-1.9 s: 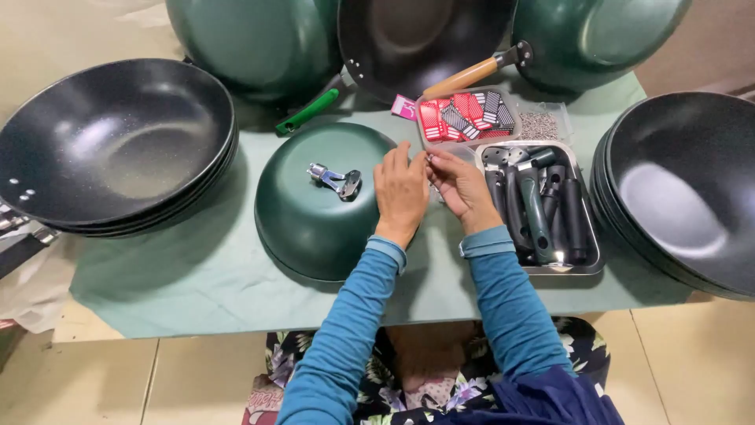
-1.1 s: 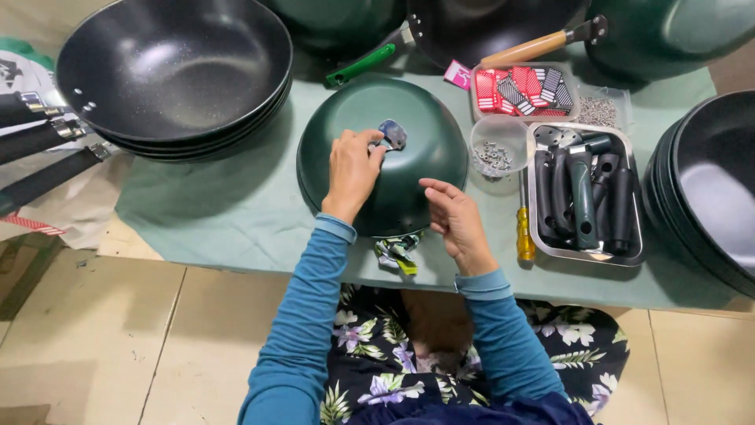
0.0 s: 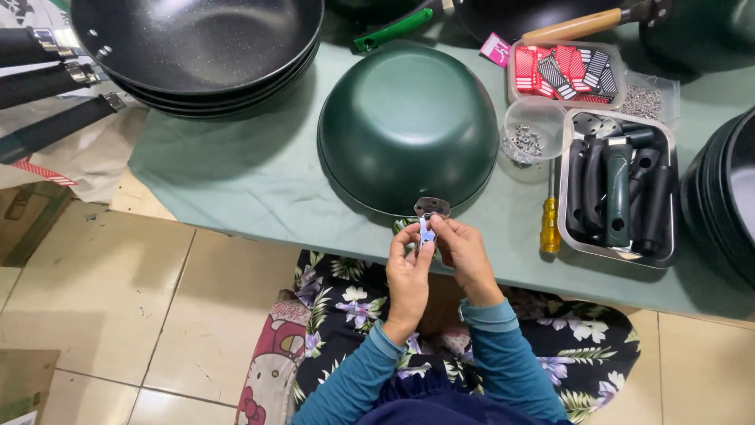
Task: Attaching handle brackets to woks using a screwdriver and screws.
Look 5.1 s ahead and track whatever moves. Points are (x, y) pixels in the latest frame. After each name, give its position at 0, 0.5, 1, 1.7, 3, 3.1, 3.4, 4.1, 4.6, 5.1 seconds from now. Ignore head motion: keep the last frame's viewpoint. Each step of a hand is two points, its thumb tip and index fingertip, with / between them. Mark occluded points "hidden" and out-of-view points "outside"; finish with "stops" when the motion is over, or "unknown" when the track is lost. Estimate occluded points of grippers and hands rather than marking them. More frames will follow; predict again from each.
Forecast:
left hand: (431, 244)/(418, 222) (428, 241)/(426, 239) (428, 238)/(427, 251) (389, 216)/(386, 209) (397, 190)/(420, 194) (401, 187)/(423, 194) (412, 188)/(428, 203) (419, 200)/(426, 197) (417, 202)/(423, 198) (417, 206)/(422, 202)
right hand: (435, 216)/(431, 232) (440, 216)/(438, 235) (433, 234)/(427, 242) (447, 230)/(447, 244) (434, 216)/(433, 232) stops

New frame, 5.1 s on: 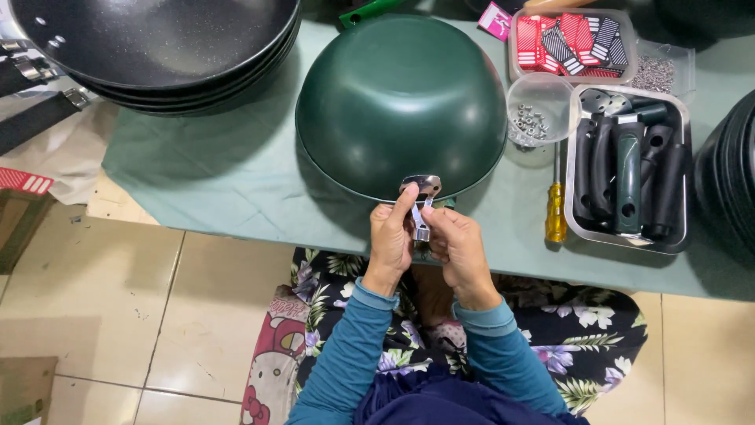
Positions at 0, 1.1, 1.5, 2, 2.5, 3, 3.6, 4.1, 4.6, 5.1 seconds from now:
left hand: (411, 195)/(416, 190) (414, 189)/(417, 185) (414, 191)/(415, 187) (414, 188)/(417, 187) (416, 182)/(419, 180) (413, 180)/(417, 180) (410, 170)/(418, 178) (399, 182)/(405, 188) (399, 184)/(400, 182) (396, 186)/(395, 181)
right hand: (425, 208)/(432, 229) (453, 207)/(437, 215) (425, 226)/(438, 214) (438, 228)/(457, 196) (483, 227)/(482, 196) (498, 207)/(487, 193) (461, 190)/(457, 180) (427, 187)/(425, 173) (415, 184)/(416, 171) (435, 211)/(438, 203)

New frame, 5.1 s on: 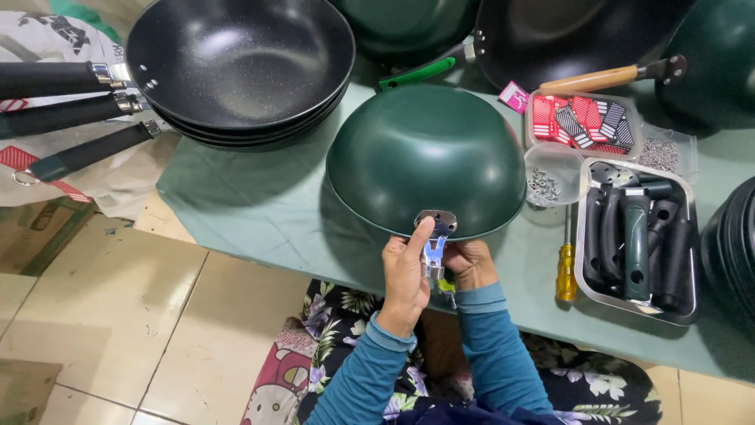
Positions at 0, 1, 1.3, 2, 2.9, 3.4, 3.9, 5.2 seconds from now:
left hand: (426, 222)/(425, 218) (426, 215)/(421, 242) (424, 212)/(418, 238) (425, 211)/(422, 237) (425, 212)/(425, 234) (425, 213)/(425, 235) (424, 212)/(424, 234) (425, 210)/(430, 227)
right hand: (456, 251)/(458, 244) (449, 220)/(457, 220) (471, 223)/(482, 227) (536, 242)/(523, 219) (450, 212)/(442, 193) (443, 216)/(434, 203) (435, 212)/(428, 201) (433, 212)/(441, 207)

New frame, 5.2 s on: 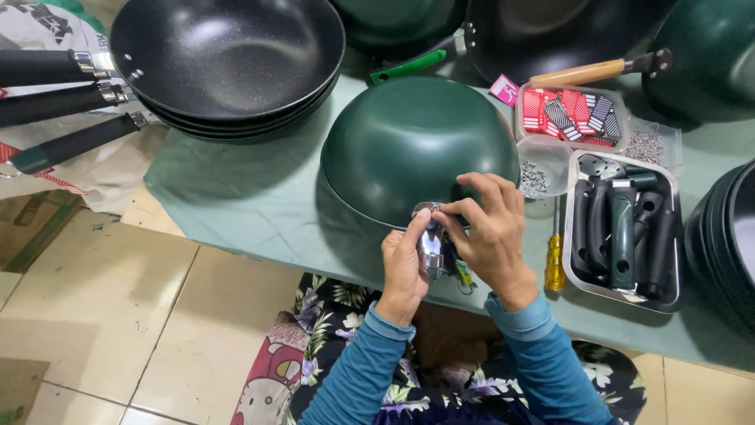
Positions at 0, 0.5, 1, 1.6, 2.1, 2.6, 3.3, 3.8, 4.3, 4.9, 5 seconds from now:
small green wok: (420, 153) (422, 154) (421, 152) (420, 152) (422, 151) (425, 159) (426, 166) stops
chrome handle bracket: (429, 237) (432, 236) (432, 236) (431, 237) (430, 238) (429, 243) (422, 253) stops
small silver screw: (433, 208) (434, 209) (434, 207) hidden hidden (430, 220) (418, 237) stops
left hand: (426, 207)/(430, 225) (428, 207)/(428, 228) (425, 212)/(428, 228) (425, 205)/(427, 225) (426, 206)/(425, 231) (423, 224)/(421, 242) (416, 238)/(410, 236) (418, 259)/(386, 235) (535, 177)/(545, 171) (527, 153)/(522, 151) (527, 153)/(523, 151)
right hand: (433, 209)/(441, 205) (451, 219)/(441, 199) (479, 224)/(444, 224) (440, 205)/(430, 204) (438, 202)/(434, 201) (452, 263)/(457, 238) (454, 268)/(448, 251) (513, 256)/(509, 241) (574, 166)/(570, 162) (542, 175)/(539, 176) (543, 173)/(542, 175)

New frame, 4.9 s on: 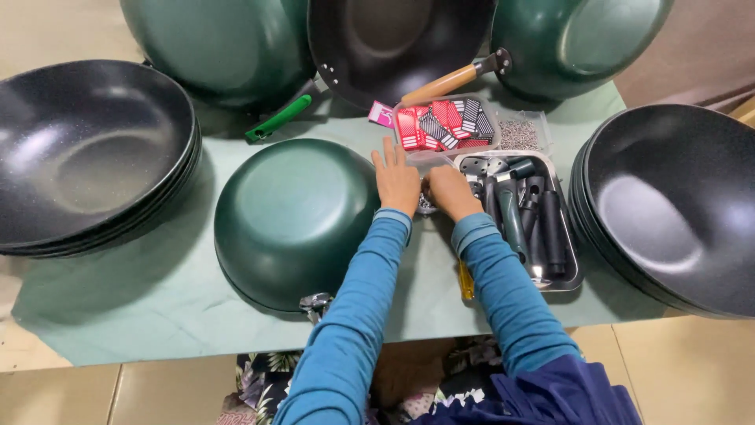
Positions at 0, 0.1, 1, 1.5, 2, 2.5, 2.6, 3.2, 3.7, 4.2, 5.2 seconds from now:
small silver screw: (329, 290) (329, 290) (329, 290) (329, 290) (329, 290) (329, 290) (329, 290) (332, 291) (326, 285) (321, 279) (317, 257)
small silver nut: hidden hidden hidden hidden hidden (361, 309) (359, 311) (367, 303) (388, 297) stops
left hand: (408, 175)/(405, 173) (408, 175)/(406, 173) (412, 176)/(407, 173) (413, 218)/(407, 214) (380, 302)/(378, 298) (299, 327)/(300, 317) (288, 329)/(286, 318) (310, 313)/(306, 312) (322, 306)/(295, 296) (315, 301)/(292, 290) (311, 280)/(298, 266)
right hand: (431, 190)/(429, 192) (430, 188)/(431, 190) (428, 187)/(432, 184) (432, 213)/(425, 202) (388, 300)/(380, 287) (377, 308)/(371, 300) (374, 308)/(367, 301) (375, 303)/(375, 297) (397, 295)/(396, 293) (406, 296)/(400, 270) (413, 264)/(410, 249)

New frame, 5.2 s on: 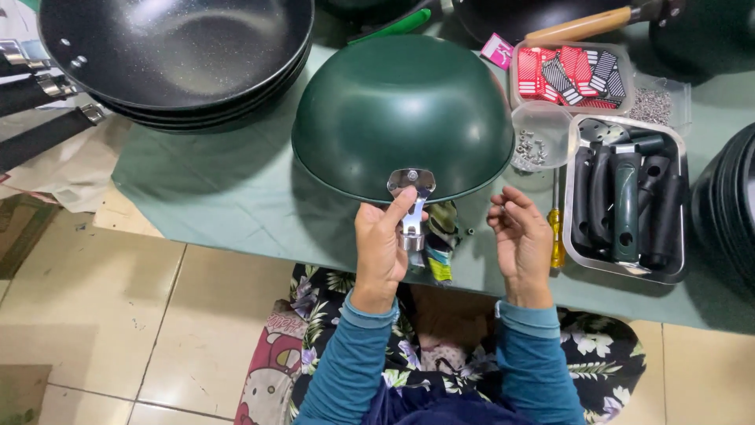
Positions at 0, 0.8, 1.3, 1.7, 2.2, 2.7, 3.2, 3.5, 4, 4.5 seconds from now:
right hand: (509, 205)/(508, 189) (473, 235)/(474, 227) (551, 147)/(557, 141) (530, 143)/(526, 140) (526, 148)/(525, 145) (541, 163)/(542, 160) (429, 199)/(439, 206) (427, 202)/(436, 193) (427, 202)/(437, 177) (424, 202)/(436, 174)

